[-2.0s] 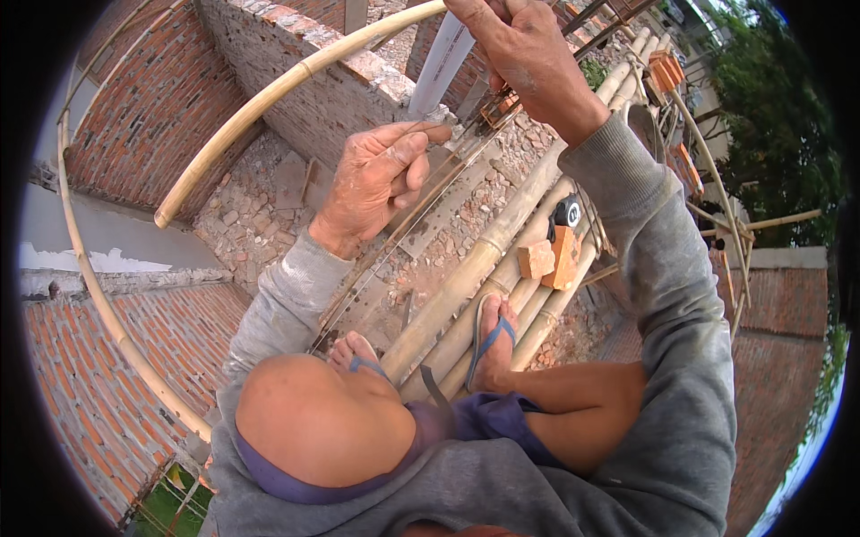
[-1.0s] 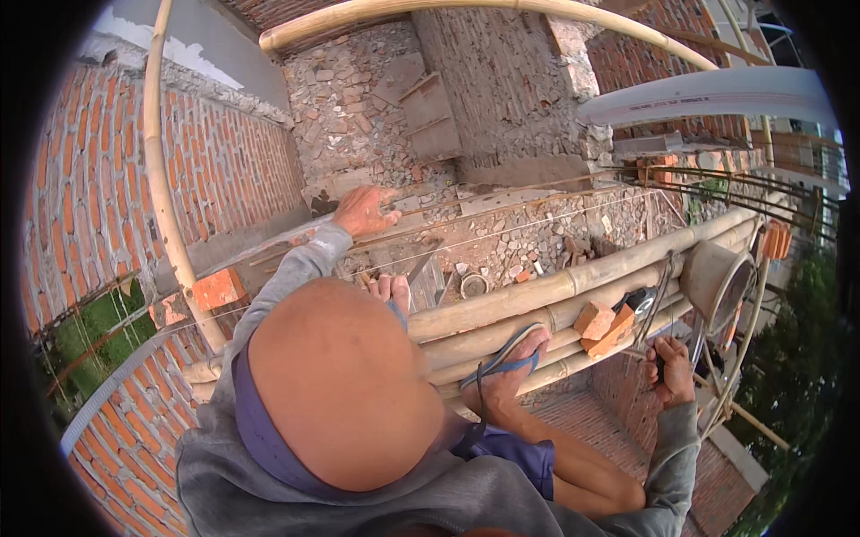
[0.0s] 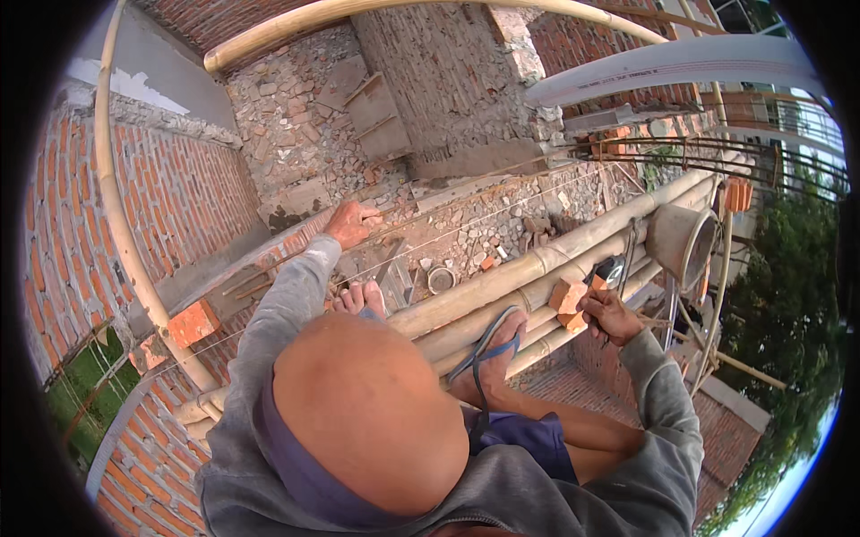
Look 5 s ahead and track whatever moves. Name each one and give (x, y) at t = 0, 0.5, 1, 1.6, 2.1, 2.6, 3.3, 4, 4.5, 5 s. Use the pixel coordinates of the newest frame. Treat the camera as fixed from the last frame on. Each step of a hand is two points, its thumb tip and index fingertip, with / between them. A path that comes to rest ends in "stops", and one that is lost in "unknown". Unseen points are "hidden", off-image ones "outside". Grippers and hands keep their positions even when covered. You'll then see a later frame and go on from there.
thin rusty rebar rod: (410, 223) (410, 223) (410, 223) (410, 223) (410, 223) (410, 223) (410, 223) (465, 203) stops
thin tie wire: (575, 317) (584, 281) (568, 286) hidden hidden hidden hidden hidden hidden hidden
left hand: (379, 220)/(380, 216) (371, 223)/(369, 214) (376, 216)/(374, 212) (395, 214)/(395, 210) (399, 209)/(396, 210) (387, 208)/(385, 201) (373, 211)/(372, 209) stops
right hand: (582, 301)/(581, 310) (576, 302)/(573, 312) (573, 288)/(565, 292) (623, 285)/(610, 297) (678, 327)/(672, 339) (640, 289)/(636, 257) (549, 201)/(559, 193) (544, 182)/(542, 173) (545, 180)/(541, 171) (546, 175)/(550, 164)

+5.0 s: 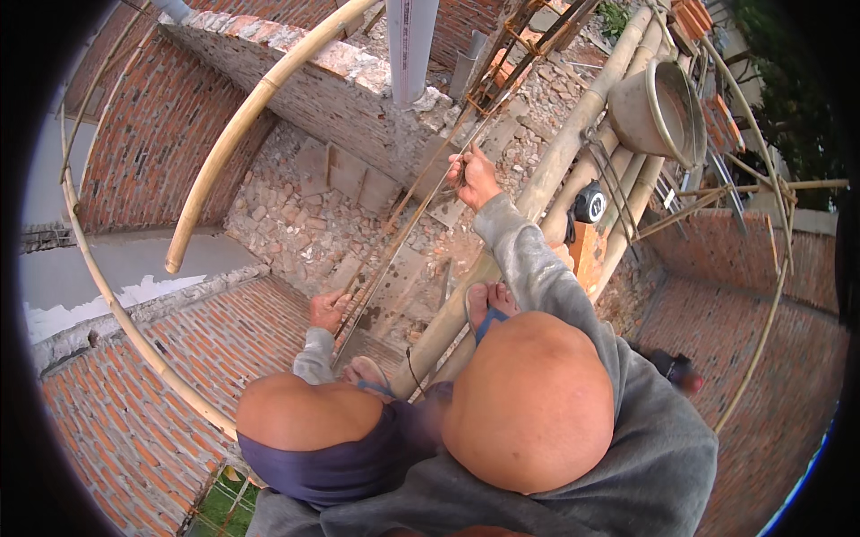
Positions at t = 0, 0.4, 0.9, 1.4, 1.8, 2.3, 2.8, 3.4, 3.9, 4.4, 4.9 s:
thin rusty rebar rod: (376, 242) (376, 238) (372, 242) (397, 218) (389, 219) (393, 215) (396, 220) (397, 208) (406, 198) (394, 210) (396, 206)
thin rusty rebar rod: (396, 246) (397, 243) (395, 242) (389, 238) (386, 236) (390, 232) (389, 238) (389, 235) (391, 230) (378, 235) (373, 234)
left hand: (347, 297)/(346, 292) (346, 295)/(345, 288) (347, 298)/(343, 291) (382, 131)/(408, 117) (434, 119)/(447, 117) (433, 125)/(439, 120) (438, 128)/(421, 119) (440, 140)/(437, 134) (444, 129)/(441, 112) (438, 124)/(439, 115) (430, 118)/(444, 110)
right hand: (464, 159)/(467, 142) (468, 154)/(471, 139) (464, 155)/(464, 138) (458, 157)/(456, 143) (457, 158)/(453, 146) (457, 160)/(451, 145) (454, 155)/(451, 141) (455, 154)/(451, 142) (454, 155)/(449, 143) (447, 152)/(442, 140) (441, 141)/(429, 140)

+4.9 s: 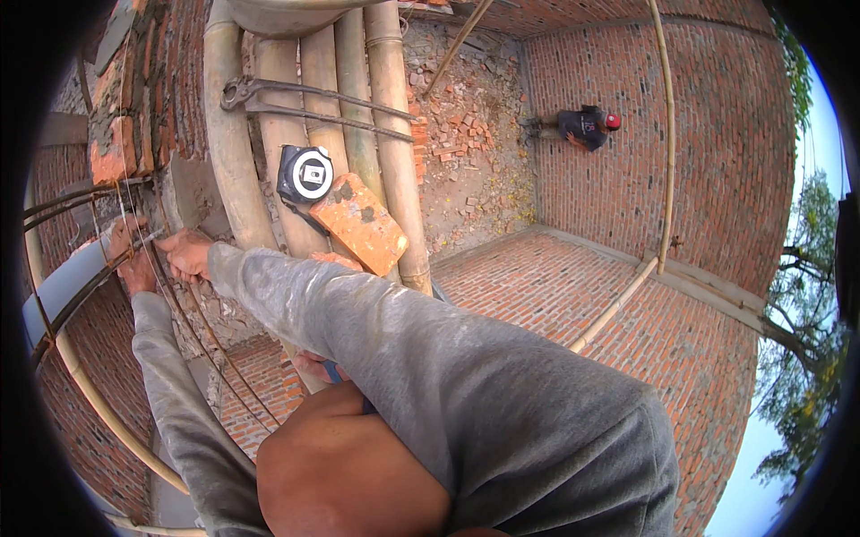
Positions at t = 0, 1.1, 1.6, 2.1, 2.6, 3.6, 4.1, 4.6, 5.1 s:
thin rusty rebar rod: (199, 342) (212, 361) (209, 354) (215, 355) (205, 339) hidden hidden hidden (200, 389)
thin rusty rebar rod: (219, 342) (204, 363) (201, 363) (202, 366) (202, 363) (182, 344) (163, 319) (167, 329) (192, 419)
left hand: (139, 238)/(137, 219) (147, 252)/(142, 233) (149, 249)/(144, 241) (146, 259)/(145, 241) (159, 251)/(156, 231) (175, 261)/(163, 255) (164, 247)/(159, 244) (162, 244)/(161, 242) (185, 317)/(175, 315)
right hand: (160, 252)/(156, 259) (178, 254)/(166, 239) (177, 253)/(167, 237) (178, 252)/(168, 236) (176, 259)/(169, 246) (167, 259)/(166, 260) (174, 237)/(169, 240) (187, 229)/(176, 225) (185, 230)/(198, 202)

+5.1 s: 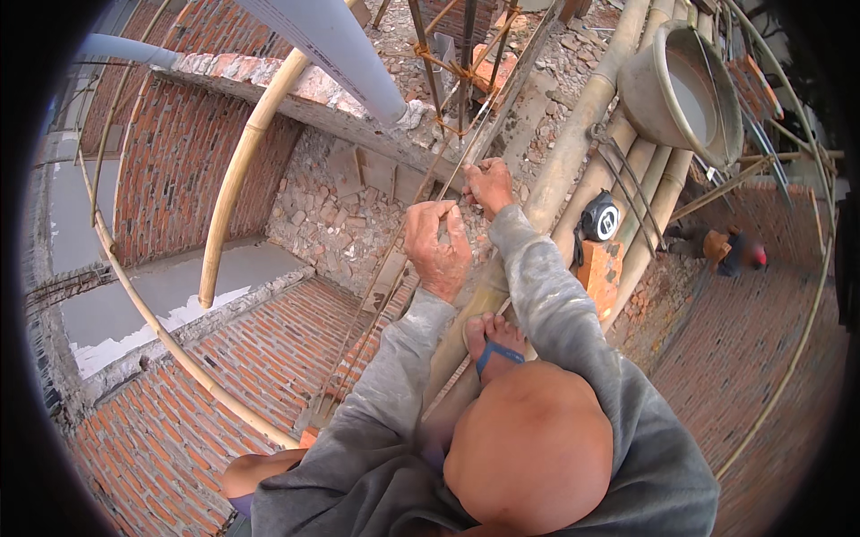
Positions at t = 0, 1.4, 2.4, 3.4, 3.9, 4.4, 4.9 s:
long steel pincers: (625, 181) (521, 247) (490, 198) (487, 203) (492, 198) (476, 204) (471, 194)
thin rusty rebar rod: (392, 255) (407, 227) (414, 221) (427, 185) stops
left hand: (453, 207)/(443, 198) (418, 268)/(416, 248) (397, 243)/(400, 235) (412, 208)/(412, 196) stops
right hand: (465, 166)/(483, 161) (526, 276)/(522, 250) (496, 223)/(494, 197) (498, 226)/(494, 200) (501, 218)/(499, 195) (462, 208)/(467, 217) (471, 234)/(491, 238)

